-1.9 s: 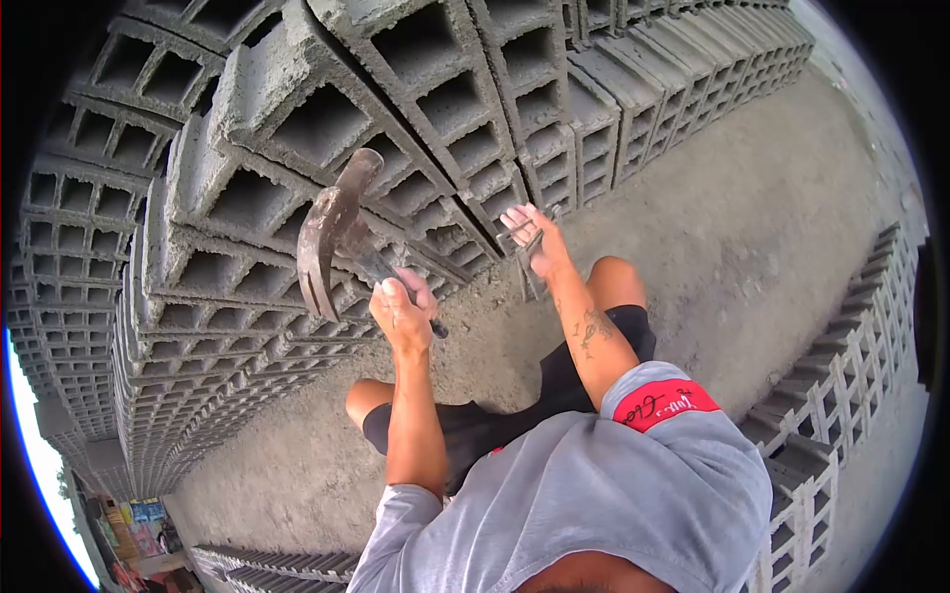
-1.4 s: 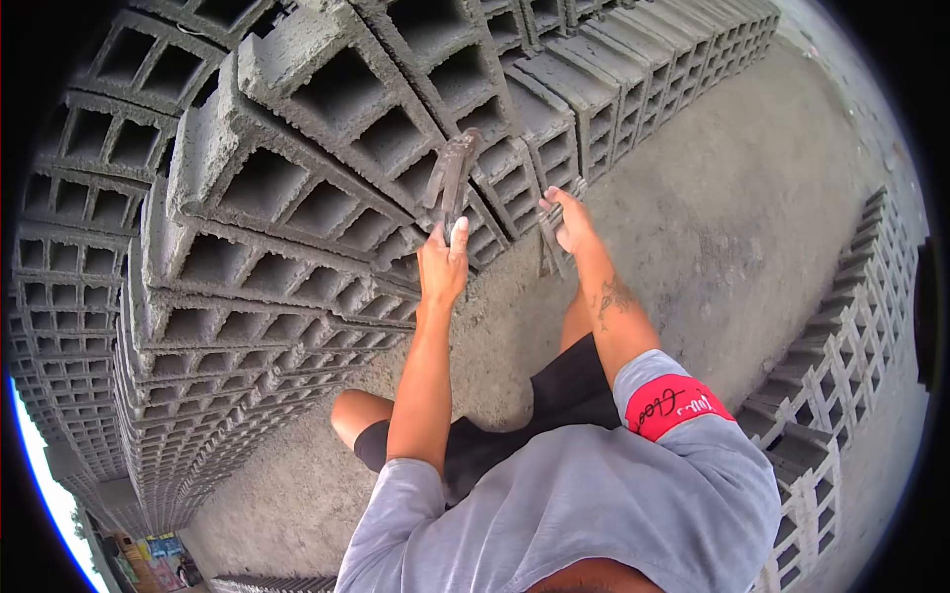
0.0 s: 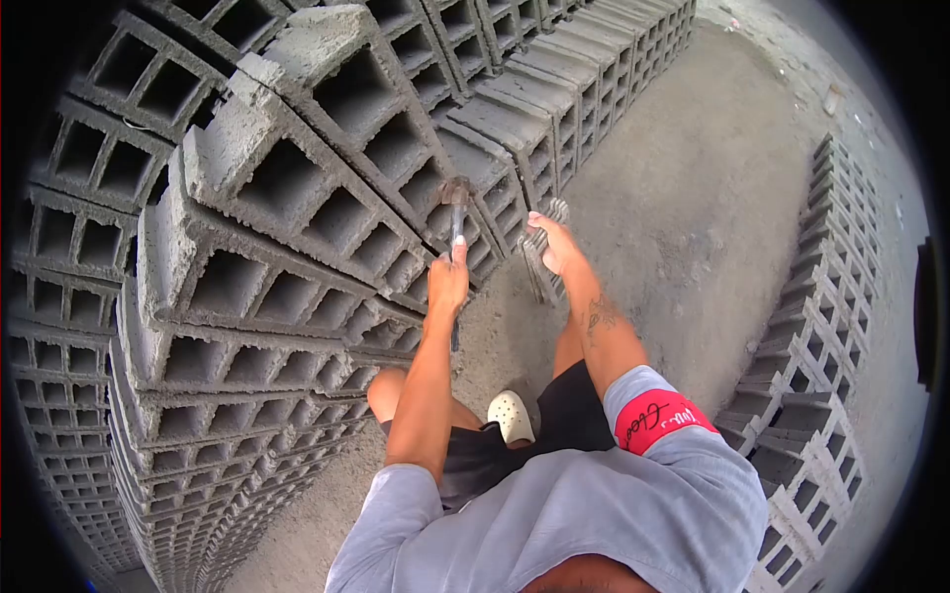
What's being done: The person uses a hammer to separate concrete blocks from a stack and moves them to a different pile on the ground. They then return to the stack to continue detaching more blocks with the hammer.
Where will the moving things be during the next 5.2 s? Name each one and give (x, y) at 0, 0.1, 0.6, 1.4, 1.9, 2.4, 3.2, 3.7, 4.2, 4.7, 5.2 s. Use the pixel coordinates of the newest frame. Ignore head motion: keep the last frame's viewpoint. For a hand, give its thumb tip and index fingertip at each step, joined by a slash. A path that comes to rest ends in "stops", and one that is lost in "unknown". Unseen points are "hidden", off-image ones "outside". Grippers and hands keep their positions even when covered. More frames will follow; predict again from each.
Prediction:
claw hammer: (457, 233) (453, 218) (474, 232) (447, 165) (540, 178) (523, 138) (563, 67) (548, 63) (572, 67) (595, 50) (603, 66)
bundle of thin ladder-shaped plates: (543, 255) (543, 254) (546, 243) (584, 199) (574, 192) (560, 197) (582, 177) (583, 172) (593, 174) (698, 157) (853, 298)
left hand: (461, 242)/(457, 267) (460, 239)/(463, 267) (473, 244)/(484, 274) (454, 185)/(463, 207) (546, 186)/(546, 208) (557, 142)/(545, 160) (591, 76)/(583, 107) (569, 78)/(576, 102) (578, 79)/(587, 107) (594, 56)/(605, 83) (598, 68)/(609, 96)
right hand: (533, 221)/(528, 215) (536, 218)/(529, 212) (532, 217)/(526, 209) (559, 175)/(555, 169) (573, 151)/(565, 149) (568, 151)/(560, 148) (598, 121)/(592, 122) (597, 118)/(592, 119) (613, 121)/(603, 122) (717, 119)/(709, 122) (919, 287)/(917, 319)

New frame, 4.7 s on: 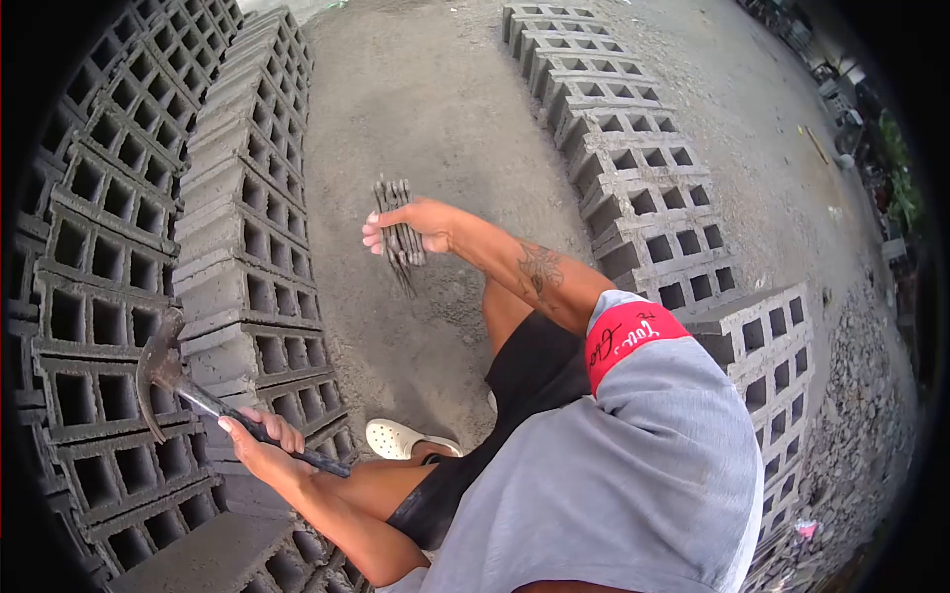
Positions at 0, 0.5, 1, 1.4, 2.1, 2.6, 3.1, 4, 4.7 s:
claw hammer: (208, 403) (230, 385) (226, 381) (187, 396) (179, 344) (193, 330) (191, 334) (195, 345) (255, 318)
bundle of thin ladder-shaped plates: (398, 233) (659, 159) (631, 155) stops
left hand: (217, 420)/(254, 419) (231, 403)/(270, 408) (225, 390)/(258, 393) (199, 413)/(227, 403) (208, 340)/(180, 348) (207, 356)/(192, 346) (199, 353)/(186, 352) (203, 354)/(192, 356) (264, 298)/(275, 317)
right hand: (376, 221)/(372, 227) (748, 108)/(759, 132) (651, 138)/(663, 120) (629, 207)/(643, 193) (626, 203)/(644, 190) (366, 90)/(364, 71) (209, 247)/(205, 235) (245, 229)/(217, 247) (239, 236)/(217, 234)

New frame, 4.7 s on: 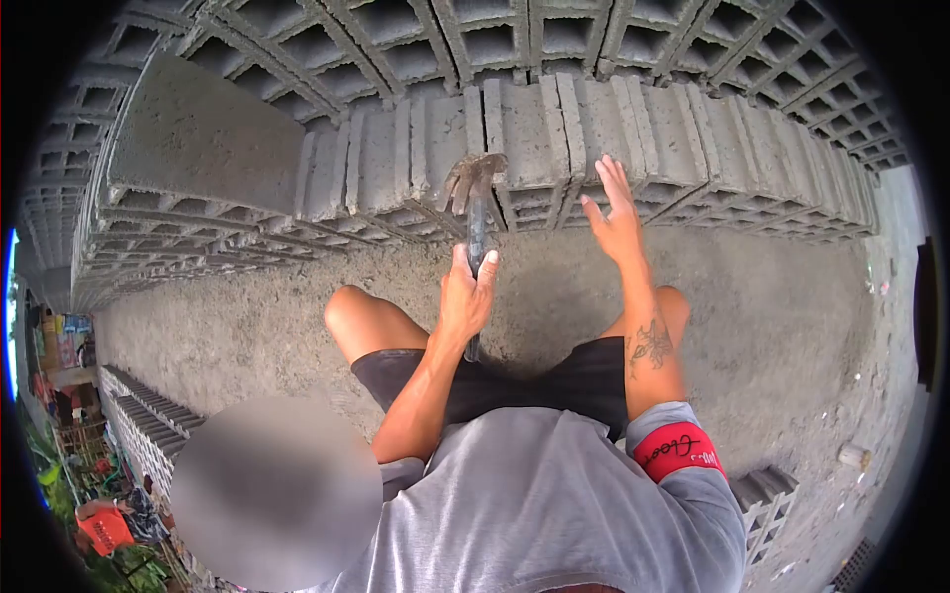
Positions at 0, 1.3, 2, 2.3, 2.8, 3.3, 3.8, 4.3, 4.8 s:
claw hammer: (477, 231) (373, 523) (481, 268) (526, 238) (699, 586) (651, 198) (741, 185) (774, 184) (859, 189)
bundle of thin ladder-shaped plates: hidden (582, 244) (590, 235) (600, 241) (674, 253) (668, 264) (716, 274) (721, 276) (750, 270)
left hand: (494, 252)/(477, 254) (447, 505)/(565, 315) (533, 341)/(553, 276) (516, 260)/(522, 287) (658, 564)/(788, 363) (643, 233)/(628, 263) (740, 226)/(707, 226) (765, 212)/(734, 238) (855, 245)/(823, 229)
right hand: (595, 197)/(601, 165) (614, 201)/(606, 194) (645, 198)/(613, 184) (638, 206)/(615, 192) (699, 224)/(697, 208) (684, 238)/(669, 232) (748, 256)/(747, 244) (750, 250)/(745, 236) (775, 249)/(776, 241)

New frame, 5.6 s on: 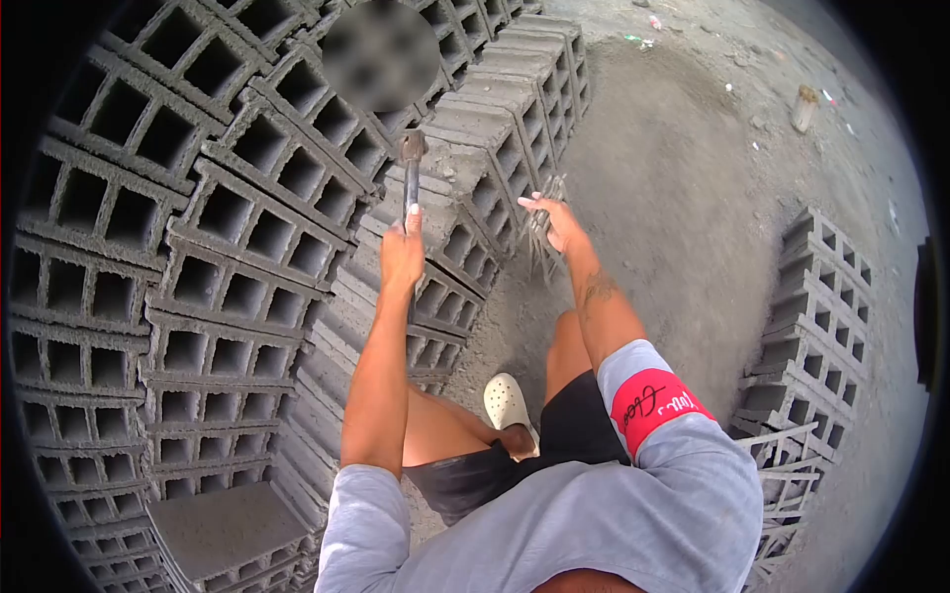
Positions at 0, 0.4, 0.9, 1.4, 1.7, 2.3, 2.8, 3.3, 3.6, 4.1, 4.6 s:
claw hammer: (411, 190) (412, 183) (410, 183) (412, 187) (408, 187) (386, 203) (392, 199) (411, 192) (401, 212) (404, 192) (402, 189)
bundle of thin ladder-shaped plates: (542, 230) (564, 242) (551, 220) (662, 162) (782, 152) (864, 235) (837, 247) (805, 232) stops
left hand: (414, 210)/(412, 237) (415, 207)/(397, 198) (416, 216)/(394, 193) (412, 213)/(393, 196) (410, 206)/(388, 205) (390, 216)/(369, 211) (400, 210)/(376, 208) (417, 204)/(390, 204) (412, 209)/(391, 207) (405, 209)/(391, 200) (403, 202)/(389, 196)
right hand: (532, 200)/(527, 195) (550, 233)/(550, 235) (531, 197)/(542, 206) (661, 125)/(667, 136) (781, 125)/(780, 132) (882, 251)/(877, 255) (852, 263)/(864, 259) (835, 259)/(846, 262) (831, 244)/(843, 243) (548, 104)/(549, 119) (493, 124)/(507, 143)

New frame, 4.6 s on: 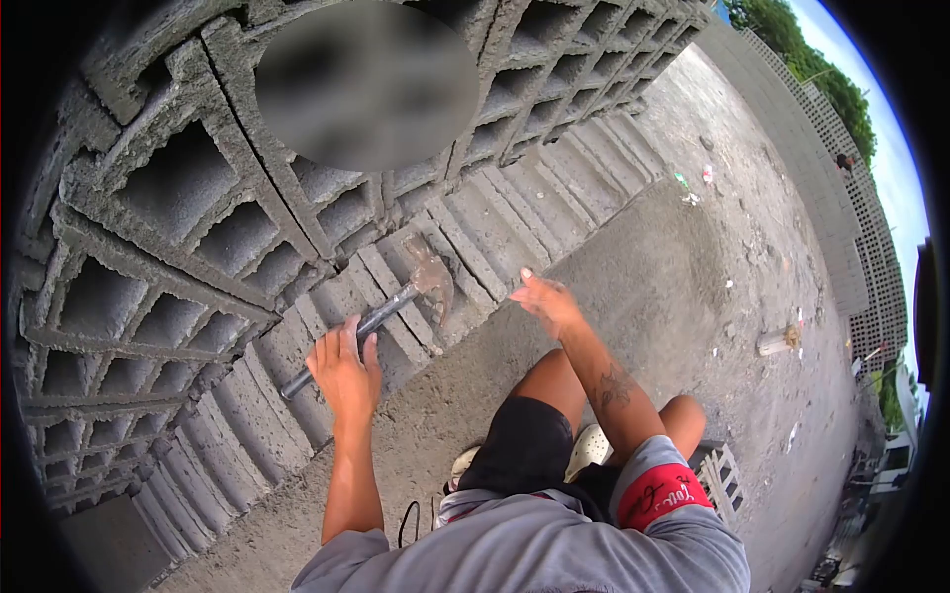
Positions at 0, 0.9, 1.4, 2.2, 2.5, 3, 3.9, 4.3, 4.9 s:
claw hammer: (378, 314) (398, 321) (789, 384) (676, 392) (558, 364) (794, 398) (746, 291) (670, 268) (635, 239)
bundle of thin ladder-shaped plates: hidden hidden hidden hidden (544, 307) (584, 298) (615, 268) (635, 269) (644, 247)
left hand: (372, 336)/(357, 317) (405, 336)/(377, 341) (782, 385)/(737, 359) (702, 382)/(656, 371) (574, 374)/(578, 388) (792, 376)/(752, 330) (762, 296)/(723, 275) (681, 277)/(663, 299) (642, 250)/(629, 273)
right hand: (529, 271)/(522, 285) (528, 274)/(506, 293) (532, 273)/(504, 285) (585, 255)/(524, 283) (595, 266)/(534, 293) (587, 264)/(573, 255) (619, 241)/(606, 228) (643, 228)/(629, 226) (654, 210)/(638, 210)

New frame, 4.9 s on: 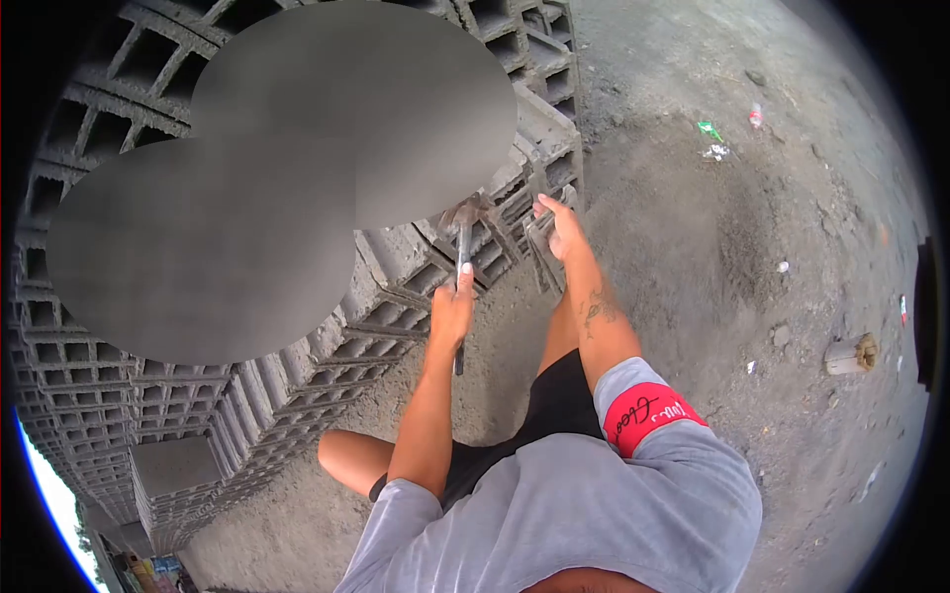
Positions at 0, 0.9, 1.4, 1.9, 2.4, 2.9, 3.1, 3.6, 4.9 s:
claw hammer: (465, 252) (495, 166) (481, 226) (308, 265) (277, 350) (234, 420) (234, 515) outside (245, 558)
bundle of thin ladder-shaped plates: (546, 245) (586, 223) (588, 234) (564, 245) (488, 288) (515, 581) outside outside hidden
left hand: (469, 264)/(466, 291) (505, 185)/(503, 207) (472, 248)/(475, 277) (305, 280)/(341, 291) (269, 359)/(291, 389) (229, 451)/(231, 476) (240, 536)/(234, 548) outside (251, 573)/(249, 574)
right hand: (542, 196)/(540, 198) (605, 174)/(595, 170) (596, 200)/(585, 196) (578, 206)/(581, 212) (488, 286)/(503, 301) (480, 572)/(551, 554) outside outside (311, 554)/(324, 536)

